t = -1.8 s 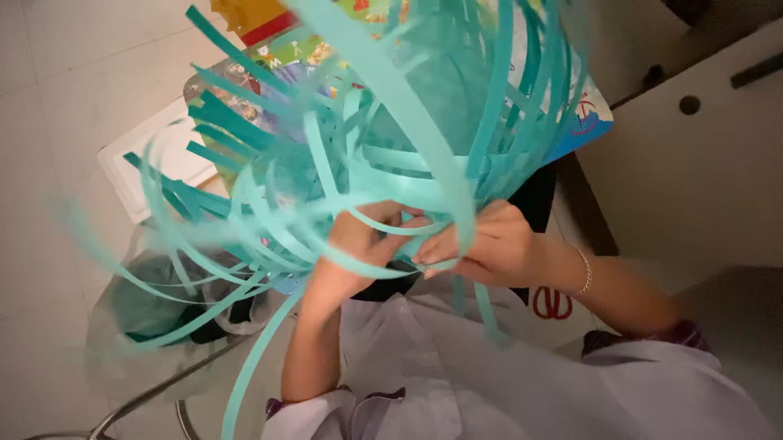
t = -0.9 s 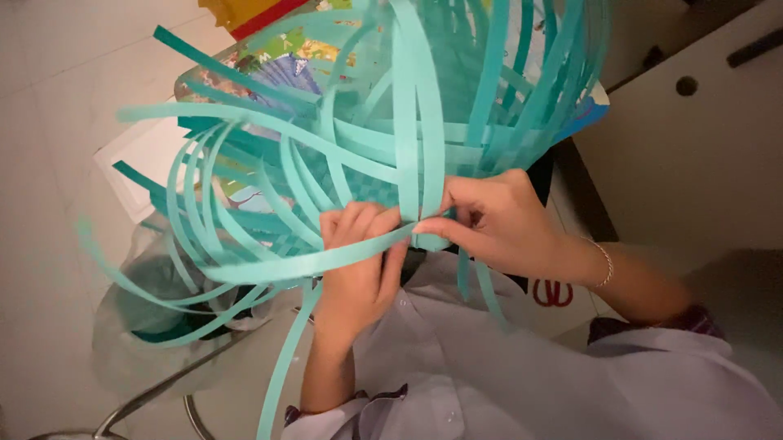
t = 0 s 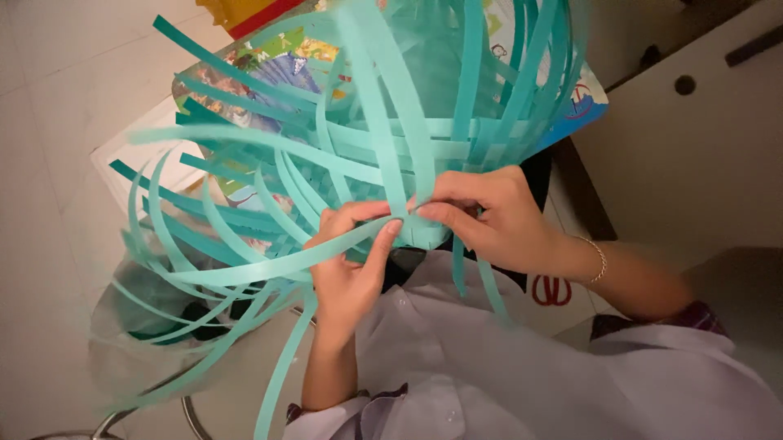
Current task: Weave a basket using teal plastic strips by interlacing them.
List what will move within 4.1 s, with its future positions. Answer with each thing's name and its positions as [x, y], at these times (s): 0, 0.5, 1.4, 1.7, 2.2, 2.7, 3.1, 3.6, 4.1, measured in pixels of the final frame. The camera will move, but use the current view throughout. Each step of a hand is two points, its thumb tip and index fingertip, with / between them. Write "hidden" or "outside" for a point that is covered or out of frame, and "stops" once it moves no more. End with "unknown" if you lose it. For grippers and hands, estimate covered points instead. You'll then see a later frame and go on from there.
left hand: [400, 221]/[391, 208] [401, 222]/[401, 215] [399, 221]/[409, 215] [407, 218]/[419, 208] [399, 218]/[399, 210] [397, 221]/[397, 213] [408, 235]/[392, 227] [406, 216]/[400, 238] [422, 204]/[408, 206]
right hand: [419, 196]/[437, 221] [429, 205]/[441, 222] [447, 208]/[446, 190] [425, 228]/[421, 196] [425, 215]/[425, 217] [430, 212]/[433, 203] [436, 193]/[439, 187] [431, 198]/[446, 205] [445, 194]/[466, 216]

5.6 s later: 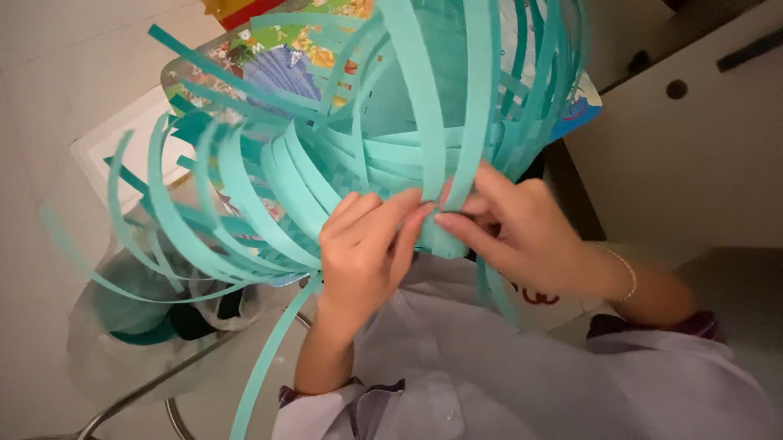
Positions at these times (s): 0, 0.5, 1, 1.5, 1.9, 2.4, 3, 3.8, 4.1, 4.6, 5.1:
partly woven teal plastic strip basket: [391, 144] [388, 147] [386, 142] [390, 139] [392, 132] [393, 130] [397, 114] [393, 127] [401, 127] [398, 127] [399, 120]
left hand: [422, 207]/[418, 201] [443, 205]/[425, 204] [377, 240]/[356, 225] [406, 220]/[413, 214] [398, 225]/[395, 225] [336, 290]/[377, 280] [330, 287]/[323, 322] [402, 207]/[384, 224] [339, 258]/[374, 230] [352, 300]/[352, 252] [427, 308]/[412, 305]
right hand: [443, 220]/[440, 196] [428, 235]/[437, 230] [437, 218]/[507, 231] [438, 219]/[472, 227] [444, 202]/[495, 220] [441, 196]/[514, 222] [444, 187]/[515, 216] [435, 205]/[494, 229] [437, 205]/[509, 232] [435, 199]/[502, 227] [439, 192]/[506, 219]

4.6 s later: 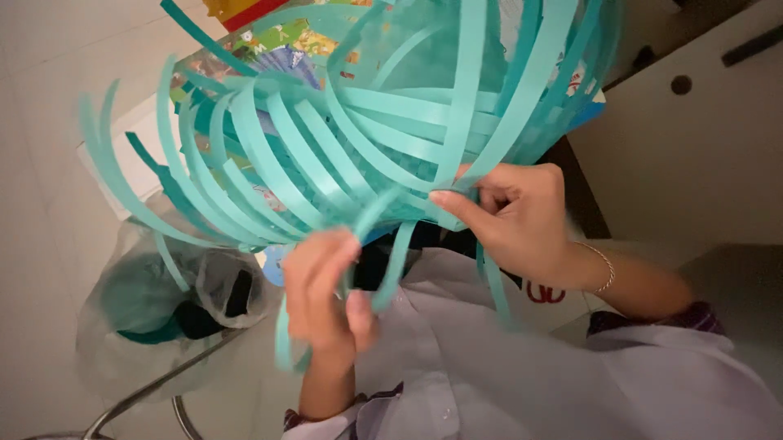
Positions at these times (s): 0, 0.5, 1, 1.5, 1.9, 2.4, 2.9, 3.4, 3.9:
left hand: [353, 296]/[353, 248] [429, 304]/[414, 301] [420, 316]/[374, 334] [416, 283]/[391, 207] [428, 259]/[403, 218] [416, 247]/[402, 214] [414, 221]/[397, 196] [393, 222]/[407, 232] [413, 221]/[398, 225]
right hand: [437, 195]/[504, 222] [440, 187]/[508, 214] [438, 190]/[500, 214] [436, 198]/[510, 223] [434, 200]/[501, 225] [434, 198]/[501, 226] [429, 197]/[486, 220] [434, 201]/[503, 226] [434, 198]/[506, 227]

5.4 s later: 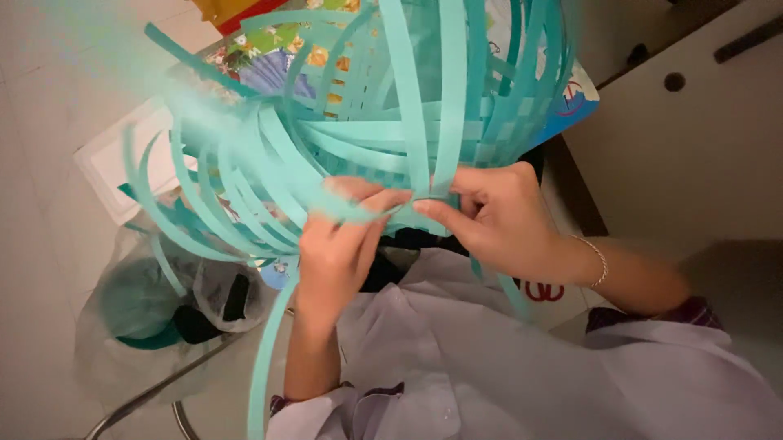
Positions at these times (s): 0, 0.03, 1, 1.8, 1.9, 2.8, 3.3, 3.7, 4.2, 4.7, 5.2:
partly woven teal plastic strip basket: [385, 134] [384, 135] [378, 140] [387, 145] [388, 148] [396, 149] [395, 153] [397, 152] [400, 153] [409, 149] [401, 152]
left hand: [380, 205]/[402, 196] [384, 203]/[398, 197] [411, 202]/[405, 198] [418, 228]/[410, 232] [425, 234]/[417, 234] [428, 226]/[420, 229] [423, 222]/[398, 229] [433, 213]/[401, 232] [445, 223]/[416, 231] [411, 259]/[422, 246] [418, 218]/[418, 215]
right hand: [420, 205]/[485, 219] [420, 206]/[485, 221] [426, 197]/[428, 188] [438, 240]/[450, 210] [434, 235]/[510, 225] [448, 225]/[476, 221] [457, 221]/[472, 226] [476, 217]/[476, 225] [446, 203]/[452, 204] [448, 179]/[487, 169] [452, 199]/[457, 153]

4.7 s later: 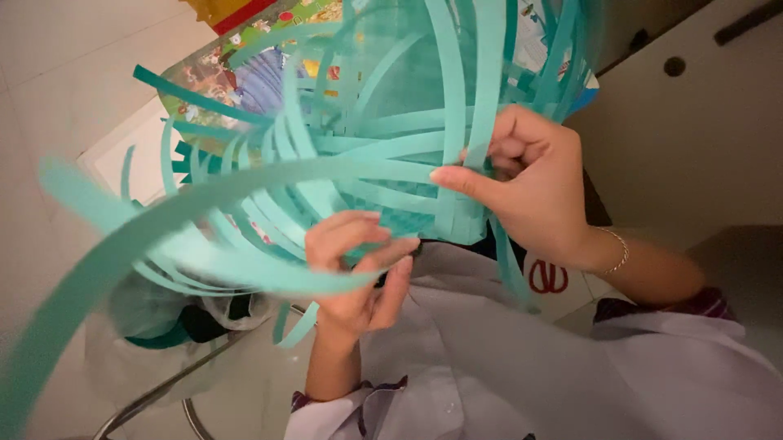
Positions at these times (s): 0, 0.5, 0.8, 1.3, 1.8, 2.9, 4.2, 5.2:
partly woven teal plastic strip basket: [394, 144] [386, 148] [389, 151] [389, 150] [387, 155] [391, 157] [375, 187] [366, 178]
left hand: [400, 256]/[410, 243] [405, 215]/[405, 211] [408, 217]/[402, 213] [398, 225]/[401, 219] [394, 234]/[381, 252] [446, 236]/[420, 253] [380, 310]/[363, 302] [352, 270]/[331, 288]
right hand: [435, 173]/[475, 162] [439, 194]/[444, 147] [443, 197]/[483, 212] [455, 179]/[489, 198] [452, 175]/[488, 201] [437, 221]/[437, 214] [434, 310]/[398, 254] [414, 271]/[418, 262]

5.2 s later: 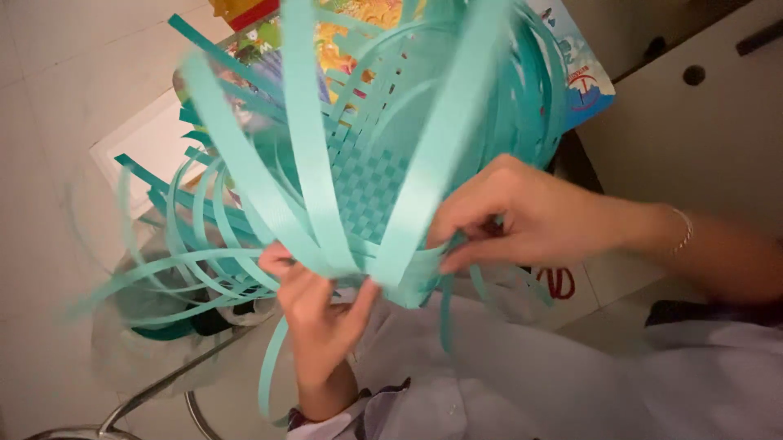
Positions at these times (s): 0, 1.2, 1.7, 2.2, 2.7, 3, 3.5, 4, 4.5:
partly woven teal plastic strip basket: [391, 177] [398, 169] [399, 164] [402, 163] [407, 160] [406, 158] [407, 158] [409, 157] [415, 158]
left hand: [372, 269]/[351, 287] [382, 247]/[370, 246] [388, 225]/[355, 258] [403, 231]/[380, 229] [373, 243]/[374, 250] [405, 219]/[364, 227] [425, 222]/[406, 229] [399, 212]/[370, 196] [397, 191]/[398, 192]
right hand: [440, 272]/[443, 263] [438, 265]/[436, 238] [423, 217]/[434, 196] [417, 192]/[427, 176] [410, 191]/[415, 175] [417, 201]/[426, 187] [421, 217]/[436, 216] [445, 197]/[443, 180] [482, 220]/[470, 233]

